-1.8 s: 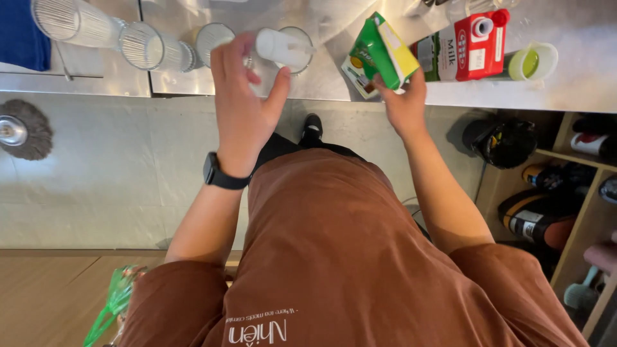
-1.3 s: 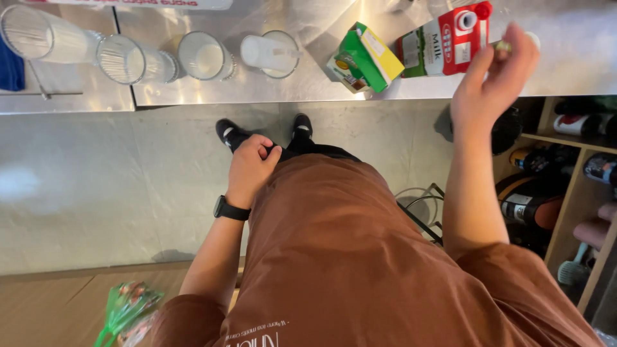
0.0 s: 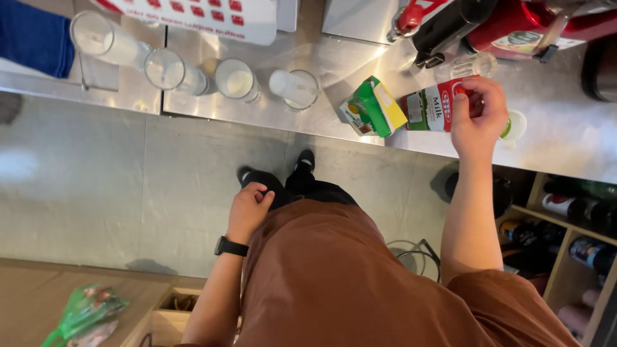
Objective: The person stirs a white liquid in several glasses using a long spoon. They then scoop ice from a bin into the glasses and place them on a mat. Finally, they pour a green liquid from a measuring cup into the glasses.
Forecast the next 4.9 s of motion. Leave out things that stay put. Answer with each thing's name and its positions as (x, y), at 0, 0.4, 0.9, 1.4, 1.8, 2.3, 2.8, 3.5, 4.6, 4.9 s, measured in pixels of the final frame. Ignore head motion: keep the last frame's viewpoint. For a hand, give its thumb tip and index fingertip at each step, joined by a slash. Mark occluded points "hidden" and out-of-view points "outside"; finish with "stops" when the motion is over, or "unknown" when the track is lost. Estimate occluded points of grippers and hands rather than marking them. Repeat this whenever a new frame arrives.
green and yellow condensed milk carton: (372, 109) (372, 109) (372, 109) (372, 109) (372, 109) (372, 109) (372, 109) (372, 109) (371, 121) (256, 180)
red and white milk carton: (434, 107) (434, 107) (431, 112) (437, 111) (451, 120) (368, 191) (295, 117) hidden hidden hidden
red screw cap: (461, 93) (467, 85) (469, 79) (469, 78) hidden hidden hidden hidden hidden hidden
stainless steel fridge door: hidden (295, 142) (295, 142) (295, 142) (297, 134) (274, 163) (222, 165) (252, 166) (290, 106) (290, 106)
left hand: (271, 193)/(265, 191) (282, 207)/(276, 203) (310, 265)/(308, 266) (330, 134)/(345, 135) (330, 136)/(348, 129) (263, 201)/(282, 203) (199, 223)/(179, 226) (234, 232)/(214, 234) (252, 246)/(254, 245) (241, 273)/(242, 272)
right hand: (464, 97)/(463, 88) (456, 81)/(477, 88) (466, 73)/(475, 87) (460, 81)/(469, 78) (454, 131)/(481, 113) (376, 202)/(372, 177) (292, 126)/(296, 112) (287, 149)/(288, 146) (372, 132)/(389, 106) (248, 187)/(245, 153)

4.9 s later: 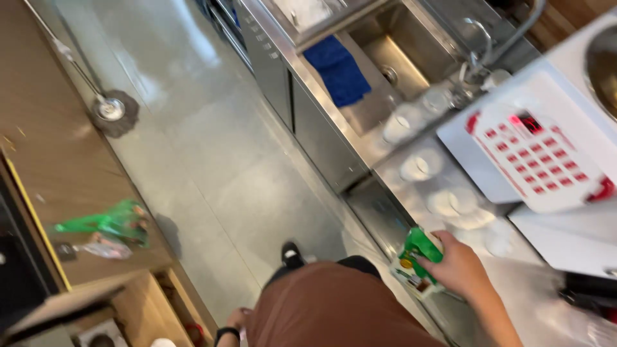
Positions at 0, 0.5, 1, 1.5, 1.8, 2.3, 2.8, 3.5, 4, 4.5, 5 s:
small translucent measuring cup: (498, 237) (498, 237) (498, 237) (498, 237) (498, 237) (498, 237) (498, 237) (500, 237) (505, 233) (500, 235) (454, 277)
green and yellow condensed milk carton: (417, 260) outside outside hidden hidden hidden hidden hidden hidden hidden hidden
long metal bar spoon: hidden hidden hidden hidden hidden (376, 80) outside (515, 292) (519, 292) (539, 284) (518, 249)
left hand: (260, 313)/(256, 312) (203, 231)/(201, 235) (211, 209)/(212, 215) (196, 133)/(196, 137) (192, 161)/(194, 163) (222, 164)/(221, 166) (474, 237)/(477, 222) (488, 232)/(496, 215) (487, 228)/(501, 211) (478, 234)/(485, 219) (433, 291)/(444, 274)
right hand: (417, 260)/(429, 237) outside outside (346, 101)/(349, 102) (359, 127)/(361, 127) (371, 118)/(358, 120) outside (546, 342)/(542, 336) (555, 345)/(550, 340) (566, 317)/(589, 344) (519, 250)/(514, 254)

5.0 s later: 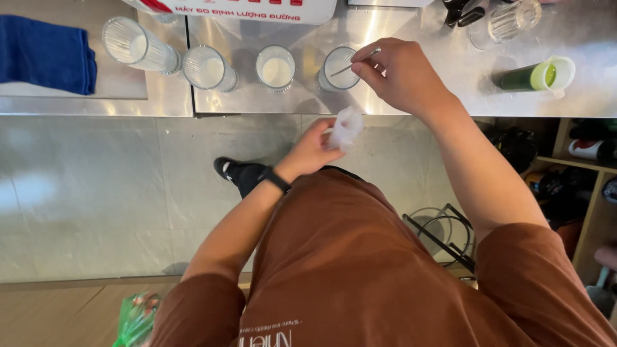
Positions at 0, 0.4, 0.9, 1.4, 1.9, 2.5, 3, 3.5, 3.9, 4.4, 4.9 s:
small translucent measuring cup: (345, 128) hidden hidden hidden (378, 86) stops
long metal bar spoon: (355, 64) (363, 52) (360, 52) (360, 52) (352, 57) (352, 58) (355, 56) (359, 47) (368, 57) (358, 48) (353, 58)
blue cloth: (45, 55) (45, 55) (45, 55) (45, 55) (45, 55) (45, 55) (45, 55) (45, 55) (25, 53) (81, 62) (262, 118)
left hand: (344, 152)/(343, 125) (385, 107)/(385, 78) (309, 152)/(308, 132) (225, 215)/(220, 211) (242, 197)/(240, 192) (237, 185)/(236, 184) (346, 105)/(322, 71) (192, 135)/(184, 140) (98, 67)/(74, 54) (142, 92)/(138, 90) (292, 127)/(288, 109)
right hand: (356, 66)/(358, 71) (357, 54)/(355, 68) (360, 48)/(349, 63) (360, 44)/(354, 57) (355, 48)/(349, 57) (353, 50)/(346, 60) (354, 50)/(346, 63) (357, 39)/(349, 54) (370, 50)/(359, 65) (361, 38)/(354, 51) (369, 43)/(360, 56)

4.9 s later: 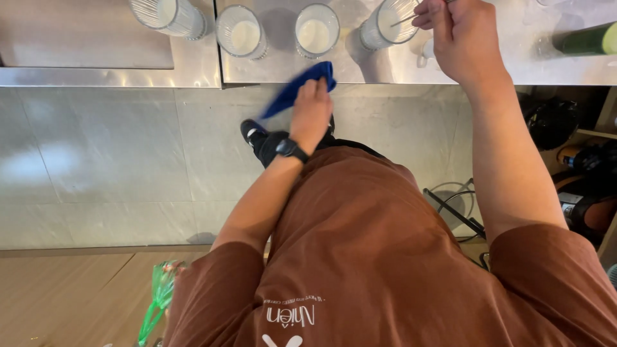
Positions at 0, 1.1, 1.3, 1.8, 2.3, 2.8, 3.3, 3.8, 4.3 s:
long metal bar spoon: (413, 17) (411, 24) (431, 15) (426, 17) (433, 20) (431, 32) (426, 29) (428, 23) (420, 21)
blue cloth: (297, 89) (371, 79) (362, 73) (195, 126) (77, 22) (94, 31) (90, 29) (86, 26) (74, 30)
left hand: (327, 98)/(323, 79) (409, 56)/(402, 41) (378, 80)/(379, 68) (168, 123)/(171, 138) (135, 43)/(122, 18) (138, 22)/outside unknown
right hand: outside/(420, 14) (425, 9)/(413, 18) (432, 7)/(419, 20) (427, 8)/(414, 24) (435, 13)/(418, 26) (437, 21)/(419, 32) (429, 19)/(415, 32) (428, 13)/(411, 29) (432, 8)/(415, 20)

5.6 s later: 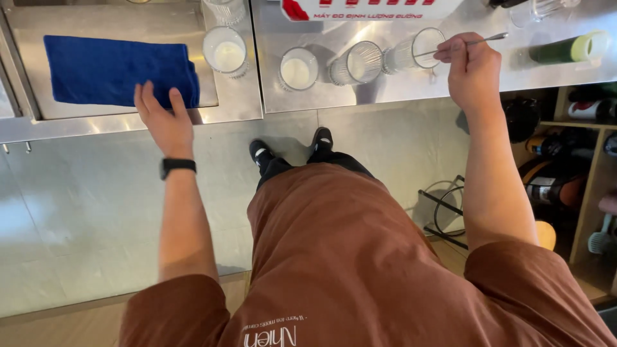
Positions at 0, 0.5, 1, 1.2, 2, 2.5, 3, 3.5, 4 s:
long metal bar spoon: (456, 46) (455, 46) (509, 58) (533, 67) (485, 56) (421, 72) (265, 61) (162, 54) (155, 21)
blue cloth: (121, 72) (129, 78) (129, 78) (129, 78) (129, 78) (111, 78) (83, 67) stops
left hand: (174, 91)/(151, 83) (278, 150)/(260, 139) (278, 193)/(274, 196) (269, 201)/(265, 203) (241, 189)/(240, 188) (133, 82)/(108, 68) (83, 145)/(74, 133) (124, 236)/(130, 232) (221, 104)/(186, 49)
right hand: (460, 39)/(440, 54) (459, 46)/(441, 50) (514, 55)/(492, 62) (541, 61)/(513, 69) (541, 52)/(530, 59) (448, 90)/(451, 92) (119, 27)/(102, 15) (176, 65)/(157, 51) (234, 137)/(225, 130)

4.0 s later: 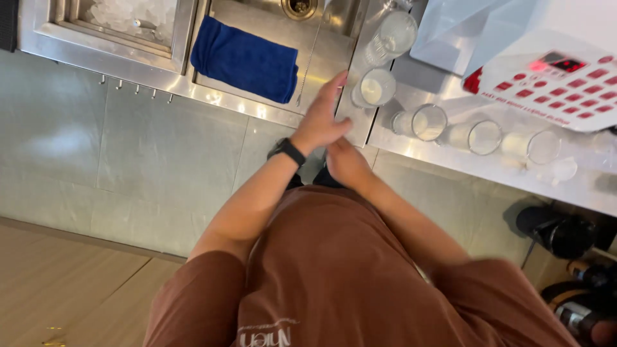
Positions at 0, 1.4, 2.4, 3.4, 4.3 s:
tall ribbed glass of milk: (373, 89) outside outside outside outside
metal ice scoop: (145, 24) (140, 24) (129, 20) (116, 1) hidden
left hand: (348, 123)/(345, 73) outside outside outside outside
right hand: (327, 152)/(322, 143) (143, 30)/(171, 33) (135, 26)/(168, 34) (137, 21)/(165, 25) (142, 11)/(148, 10)

